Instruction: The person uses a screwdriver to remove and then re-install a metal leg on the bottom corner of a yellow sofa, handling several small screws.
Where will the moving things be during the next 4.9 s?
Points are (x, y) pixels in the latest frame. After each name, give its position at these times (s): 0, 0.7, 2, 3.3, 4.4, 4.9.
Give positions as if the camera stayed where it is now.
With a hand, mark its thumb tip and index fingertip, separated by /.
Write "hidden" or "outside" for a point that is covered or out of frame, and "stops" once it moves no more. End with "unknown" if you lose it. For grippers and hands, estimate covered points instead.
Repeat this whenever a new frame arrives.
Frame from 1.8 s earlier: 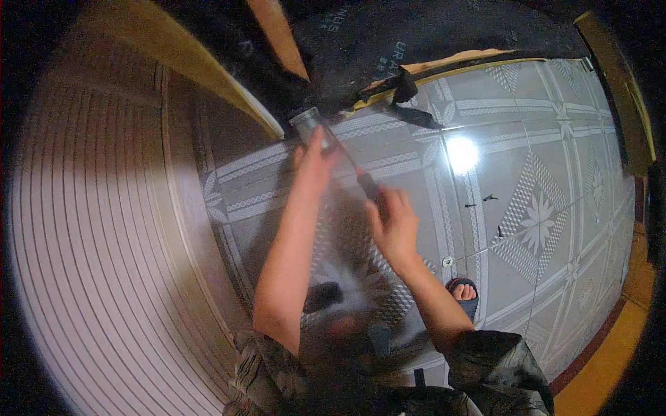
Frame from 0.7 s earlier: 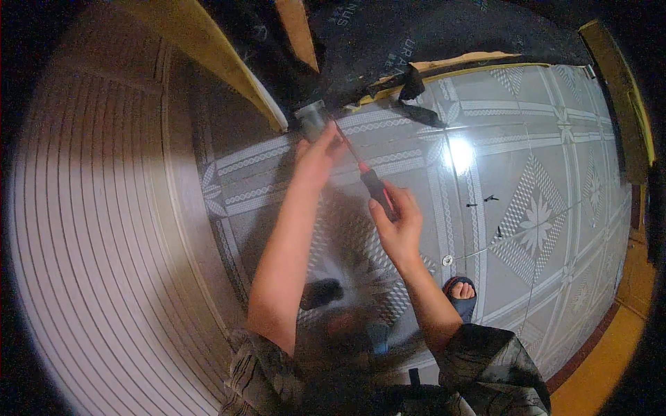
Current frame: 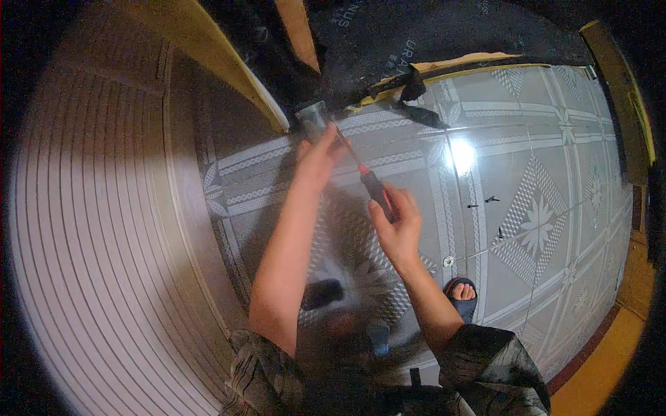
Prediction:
red and black screwdriver: (364, 171) (362, 173) (363, 173) (361, 169) (353, 172) (349, 174)
right hand: (375, 204)/(384, 188) (385, 193)/(371, 198) (377, 207)/(386, 190) (372, 193)/(374, 185) (378, 189)/(367, 196) (363, 202)/(357, 200)

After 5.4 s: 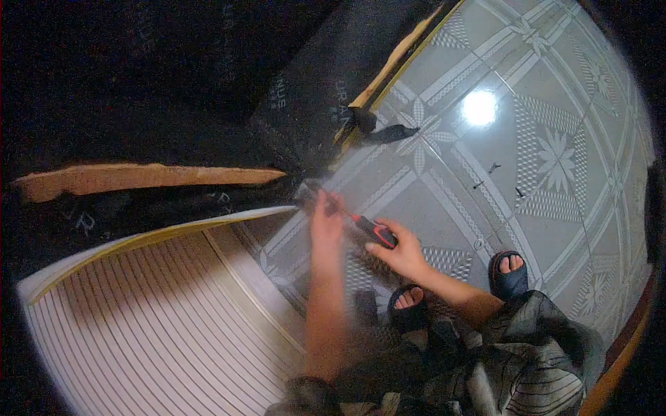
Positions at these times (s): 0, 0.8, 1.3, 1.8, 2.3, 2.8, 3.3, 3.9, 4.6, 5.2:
red and black screwdriver: (357, 219) (353, 221) (360, 216) (357, 218) (355, 219) (350, 221) (351, 218) (358, 206) (357, 214) (355, 217)
right hand: (376, 234)/(372, 233) (371, 237)/(369, 228) (372, 231)/(374, 218) (374, 238)/(376, 223) (377, 232)/(370, 234) (372, 234)/(363, 238) (375, 229)/(363, 237) (373, 224)/(382, 211) (374, 235)/(381, 220) (371, 230)/(372, 226)

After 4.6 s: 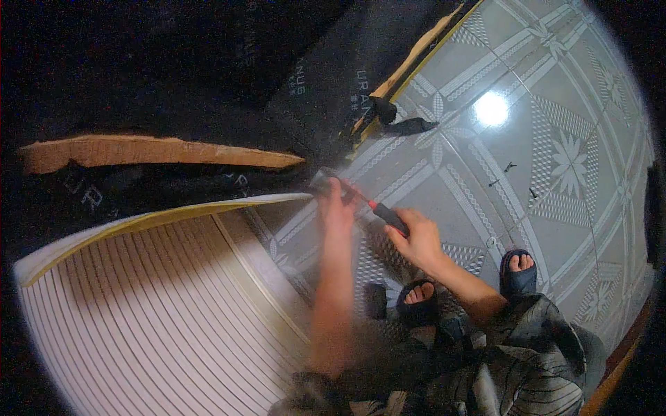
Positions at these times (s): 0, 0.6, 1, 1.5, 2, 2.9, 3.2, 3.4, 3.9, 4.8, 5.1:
red and black screwdriver: (374, 206) (372, 209) (368, 211) (363, 215) (372, 212) (360, 226) (368, 212) (391, 217) (415, 253) stops
long black fabric strip: (396, 125) (396, 125) (396, 125) (396, 125) (396, 125) (396, 125) (396, 125) (396, 125) (396, 125) (396, 125) (389, 111)
left hand: (330, 181)/(336, 179) (341, 181)/(342, 179) (332, 183)/(334, 183) (326, 182)/(338, 182) (335, 182)/(342, 181) (328, 183)/(339, 184) (316, 184)/(337, 178) (320, 180)/(339, 175) (323, 212)/(323, 209) (346, 153)/(331, 129) (348, 151)/(328, 124)
right hand: (390, 228)/(397, 213) (388, 223)/(388, 218) (384, 226)/(383, 226) (380, 225)/(370, 239) (380, 217)/(387, 234) (372, 224)/(371, 250) (382, 211)/(384, 240) (402, 225)/(413, 232) (367, 184)/(374, 175) (342, 167)/(345, 163) (389, 107)/(399, 105)

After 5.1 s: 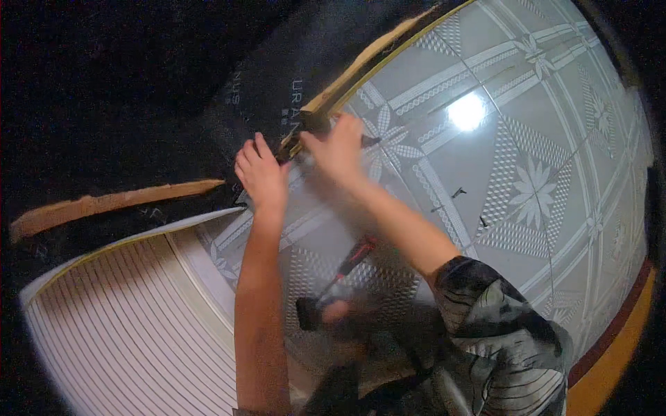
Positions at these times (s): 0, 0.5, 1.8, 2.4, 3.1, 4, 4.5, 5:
long black fabric strip: (321, 125) (378, 283) hidden (444, 191) stops
small black fabric scrap: hidden hidden hidden (462, 91) (512, 125) stops
left hand: (280, 162)/(258, 135) (278, 159)/(262, 128) (342, 253)/(343, 230) (234, 261)/(228, 249) (125, 238)/(109, 228) (117, 277)/(112, 270) (114, 266)/(108, 259) (122, 261)/(113, 253)
right hand: (322, 120)/(337, 117) (395, 301)/(399, 292) (137, 241)/(113, 213) (473, 99)/(469, 86) (301, 179)/(272, 161) (171, 242)/(145, 230) (130, 243)/(106, 193) (118, 251)/(95, 216)

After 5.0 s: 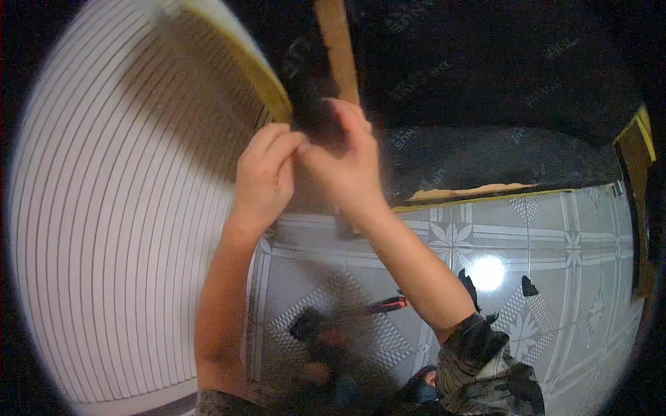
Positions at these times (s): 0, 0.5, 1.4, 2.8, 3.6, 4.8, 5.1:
long black fabric strip: (468, 288) (468, 288) (468, 288) (468, 288) (468, 288) (461, 284) (484, 295)
left hand: (288, 151)/(297, 140) (301, 151)/(306, 127) (331, 98)/(327, 63) (354, 105)/(330, 23) (334, 93)/(332, 25) (336, 90)/(313, 24) (326, 86)/(297, 21)
right hand: (309, 144)/(326, 109) (308, 132)/(299, 107) (384, 3)/outside (374, 148)/(376, 129) (384, 252)/(369, 238) (475, 295)/(483, 283) (489, 303)/(494, 293)

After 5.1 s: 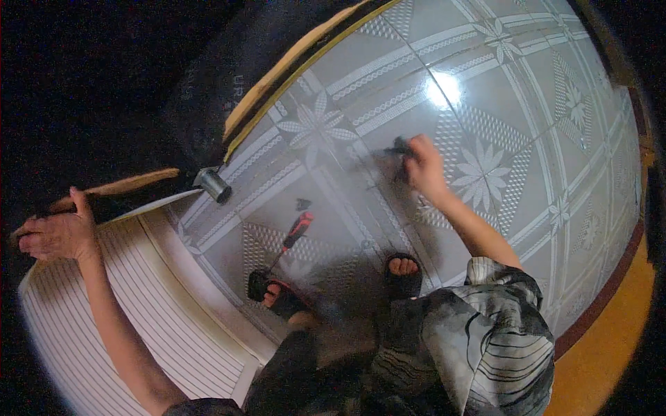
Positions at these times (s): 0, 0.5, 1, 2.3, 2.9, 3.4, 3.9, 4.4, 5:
left hand: (78, 182)/(29, 225) (72, 178)/(46, 208) (135, 209)/(120, 193) (235, 200)/(241, 198) (230, 163)/(234, 174) (227, 180)/(232, 179) (248, 188)/(252, 181) (253, 186)/(256, 179) (250, 190)/(252, 184)
right hand: (409, 161)/(406, 147) (419, 183)/(428, 179) (393, 163)/(400, 158) (384, 240)/(379, 232) (325, 223)/(323, 216) (270, 219)/(266, 216) unknown

